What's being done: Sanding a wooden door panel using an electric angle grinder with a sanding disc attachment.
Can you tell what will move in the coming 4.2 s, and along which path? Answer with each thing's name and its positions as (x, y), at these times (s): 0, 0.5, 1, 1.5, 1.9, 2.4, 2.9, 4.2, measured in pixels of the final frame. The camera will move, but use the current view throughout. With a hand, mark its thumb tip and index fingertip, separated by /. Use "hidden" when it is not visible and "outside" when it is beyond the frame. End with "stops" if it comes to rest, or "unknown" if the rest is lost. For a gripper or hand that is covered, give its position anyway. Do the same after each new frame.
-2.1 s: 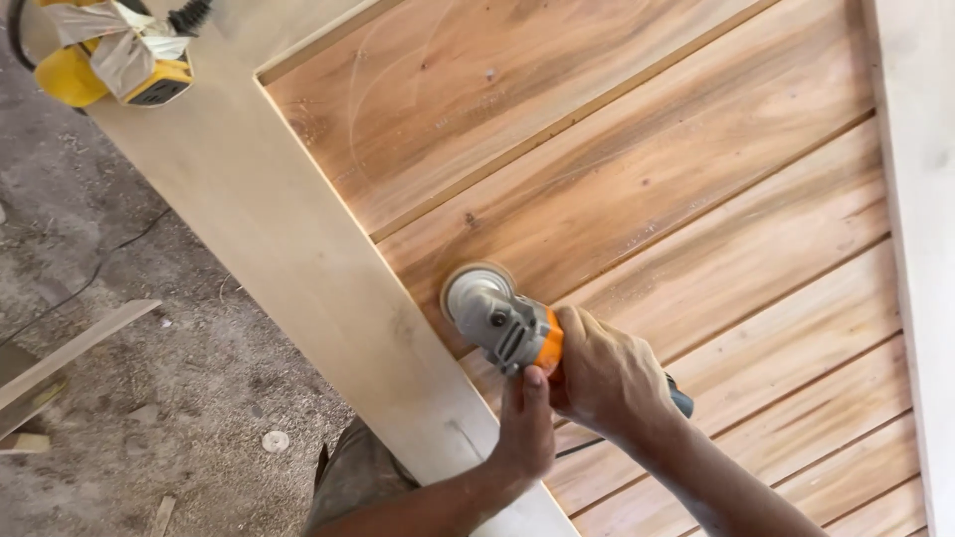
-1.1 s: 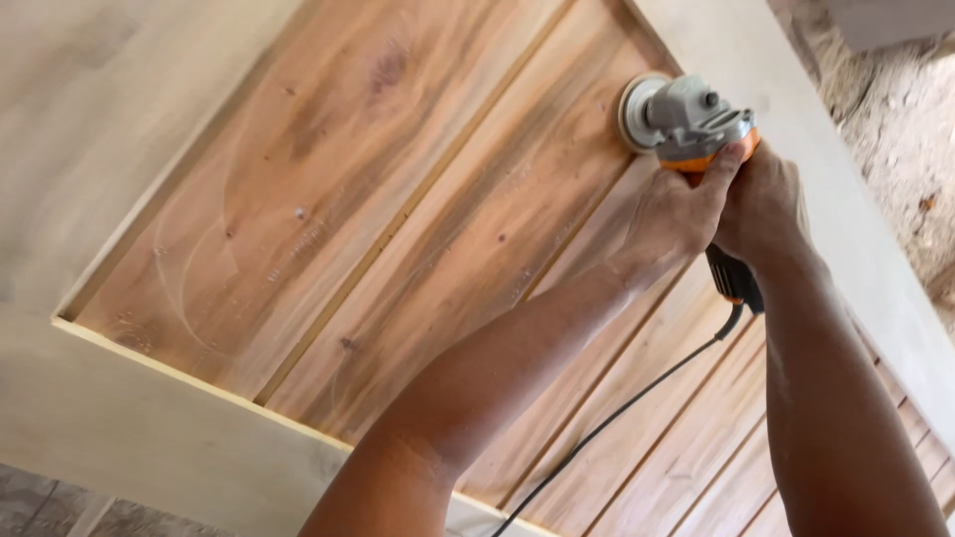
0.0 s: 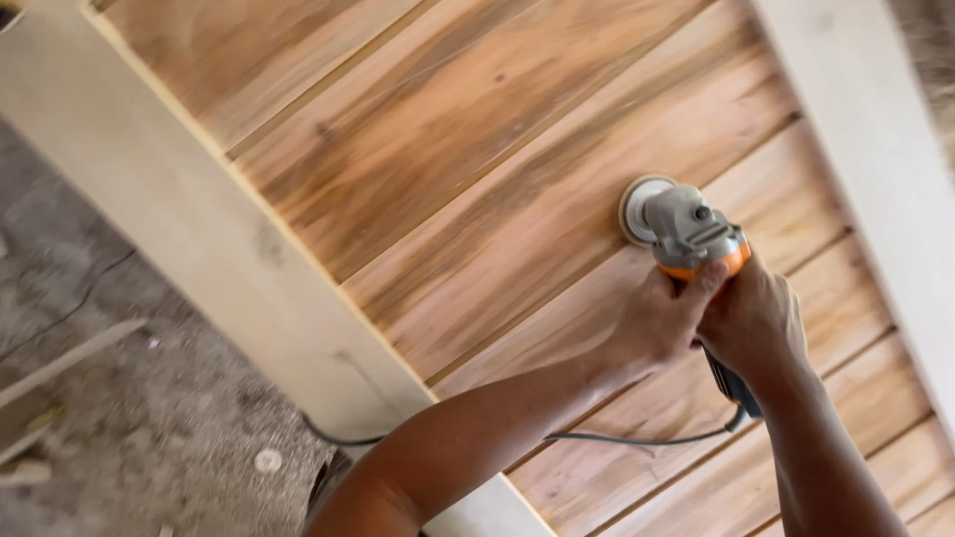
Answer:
orange and gray corded angle grinder: (695, 246) (486, 402) (427, 423) (371, 340) (444, 328) (685, 144) (770, 157) (685, 219)
left hand: (724, 264)/(713, 267) (480, 453)/(510, 412) (404, 476)/(455, 437) (356, 382)/(402, 359) (445, 358)/(470, 327) (712, 171)/(691, 183) (804, 169)/(770, 219) (712, 250)/(696, 237)
right hand: (682, 279)/(706, 257) (502, 432)/(533, 394) (437, 460)/(472, 412) (379, 376)/(419, 344) (451, 357)/(481, 323) (675, 193)/(704, 150) (744, 206)/(780, 183) (678, 261)/(707, 225)

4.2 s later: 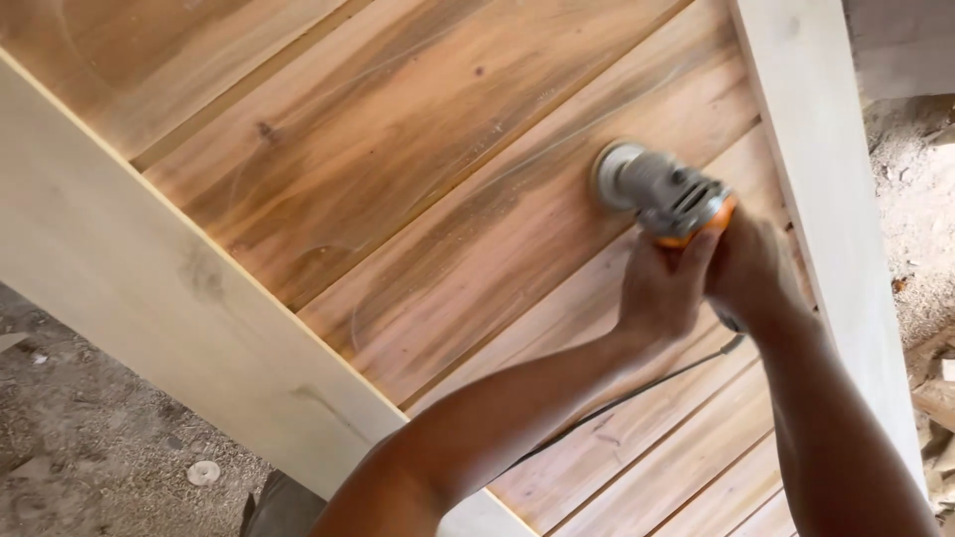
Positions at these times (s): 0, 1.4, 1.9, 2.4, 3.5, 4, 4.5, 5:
orange and gray corded angle grinder: (682, 204) (425, 416) (463, 458) (547, 454) (602, 408) (800, 298) (836, 213) (832, 290)
left hand: (717, 235)/(693, 222) (431, 456)/(462, 431) (466, 509)/(488, 482) (554, 509)/(563, 481) (631, 462)/(629, 435) (841, 334)/(783, 332) (903, 256)/(828, 263) (882, 323)/(812, 347)
right hand: (674, 247)/(700, 210) (431, 471)/(470, 413) (463, 506)/(505, 455) (542, 496)/(571, 444) (607, 447)/(637, 410) (776, 336)/(809, 305) (794, 261)/(830, 237) (800, 339)/(834, 321)

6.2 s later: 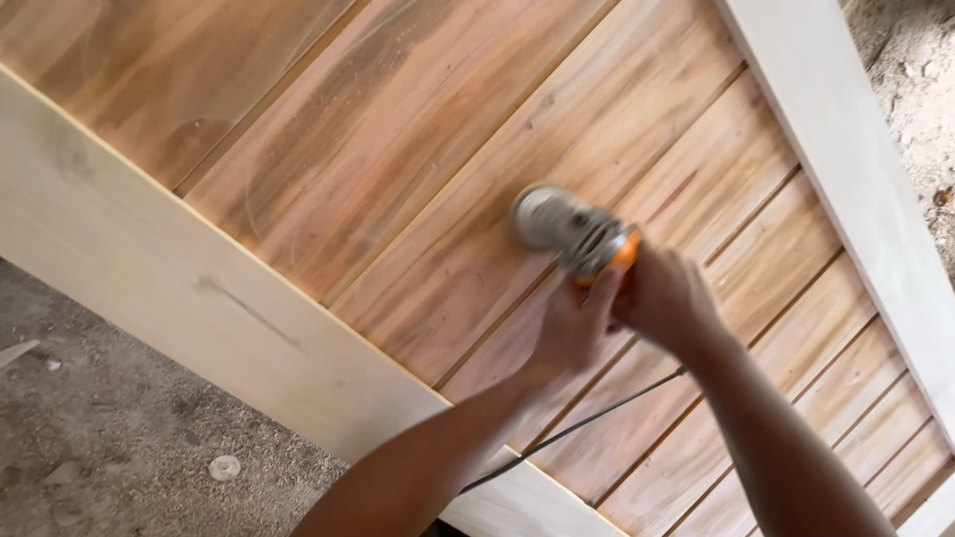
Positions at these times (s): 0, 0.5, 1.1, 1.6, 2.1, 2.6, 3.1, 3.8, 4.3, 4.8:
orange and gray corded angle grinder: (591, 245) (717, 95) (406, 298) (479, 398) (447, 367) (448, 387) (459, 378) (431, 400) (574, 297) (740, 164)
left hand: (611, 271)/(613, 269) (744, 105)/(708, 170) (420, 324)/(451, 309) (474, 441)/(507, 422) (445, 401)/(482, 392) (440, 424)/(483, 410) (449, 417)/(489, 393) (441, 441)/(485, 418) (593, 326)/(603, 314) (771, 172)/(736, 191)
right hand: (591, 292)/(614, 252) (685, 162)/(718, 130) (425, 340)/(460, 296) (480, 456)/(514, 402) (443, 422)/(490, 382) (452, 426)/(491, 380) (473, 416)/(502, 373) (455, 428)/(468, 386) (587, 339)/(612, 295) (726, 201)/(756, 153)

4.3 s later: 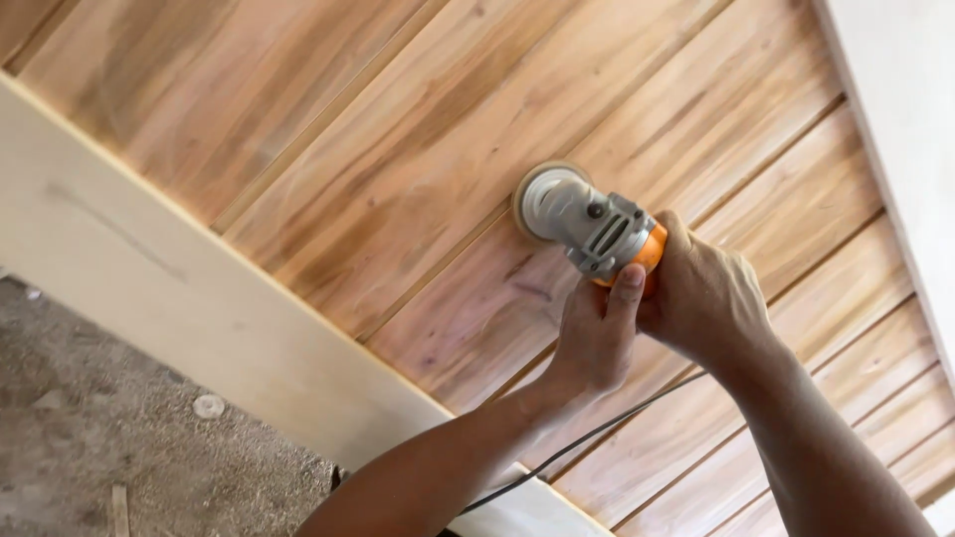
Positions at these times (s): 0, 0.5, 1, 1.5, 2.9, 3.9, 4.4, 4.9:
orange and gray corded angle grinder: (610, 239) (804, 104) (858, 42) (800, 142) (826, 88) (531, 315) (388, 315) (406, 356)
left hand: (635, 268)/(638, 259) (845, 111)/(790, 137) (907, 41)/(843, 119) (838, 153)/(779, 200) (858, 100)/(801, 176) (532, 347)/(556, 341) (380, 351)/(436, 345) (393, 397)/(443, 377)
right hand: (619, 284)/(651, 239) (782, 145)/(823, 93) (824, 98)/(870, 62) (774, 195)/(816, 161) (767, 169)/(813, 118) (532, 372)/(564, 339) (394, 375)/(432, 330) (422, 396)/(454, 350)

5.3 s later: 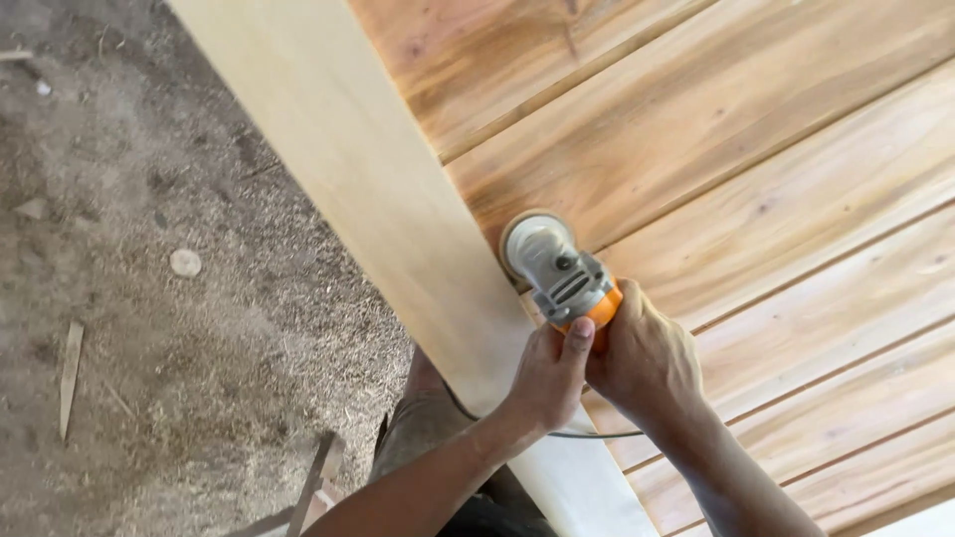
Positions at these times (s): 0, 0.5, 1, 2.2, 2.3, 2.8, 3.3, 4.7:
orange and gray corded angle grinder: (571, 289) (798, 275) outside (709, 294) (654, 314) (665, 365) (952, 304) (651, 348)
left hand: (591, 320)/(599, 328) (830, 304)/(791, 307) outside/(926, 326) (742, 328)/(715, 333) (682, 352)/(670, 351) (698, 406)/(691, 392) outside/(904, 327) (664, 378)/(662, 382)
right hand: (580, 327)/(616, 297) (784, 308)/(824, 289) (940, 299)/outside (719, 326)/(750, 301) (669, 349)/(700, 325) (679, 404)/(707, 363) (920, 340)/outside (638, 391)/(685, 357)

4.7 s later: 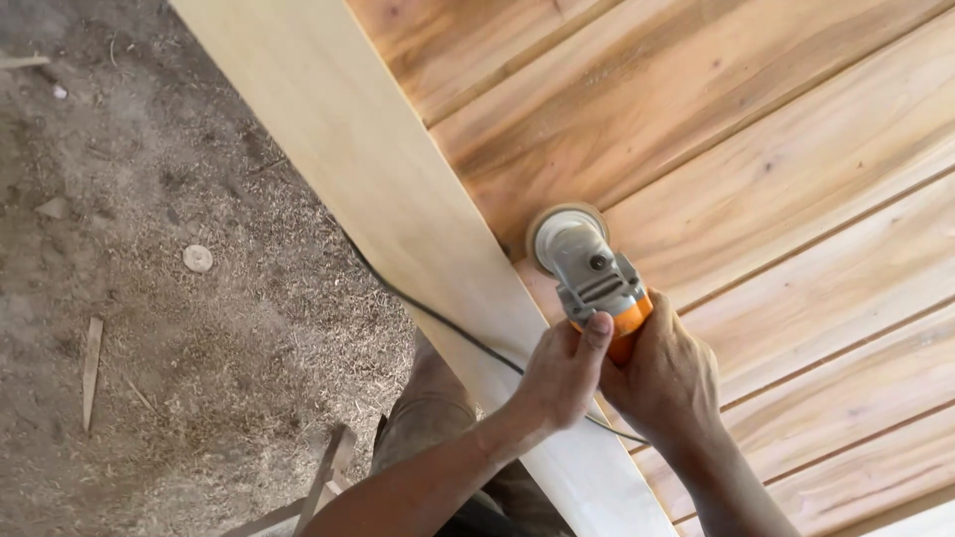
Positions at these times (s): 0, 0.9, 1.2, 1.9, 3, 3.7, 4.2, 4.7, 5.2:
orange and gray corded angle grinder: (601, 289) (591, 356) (597, 324) (620, 274) outside outside (886, 300) (667, 361) (668, 350)
left hand: (605, 314)/(616, 325) (603, 384)/(618, 388) (602, 358)/(619, 368) (633, 302)/(644, 308) outside outside/(953, 331) (920, 333)/(849, 349) (697, 401)/(683, 384) (699, 387)/(697, 377)
right hand: (588, 333)/(639, 298) (591, 389)/(633, 347) (594, 360)/(635, 326) (623, 310)/(663, 279) outside (938, 298)/outside (852, 338)/(897, 307) (671, 401)/(707, 369) (683, 392)/(717, 354)

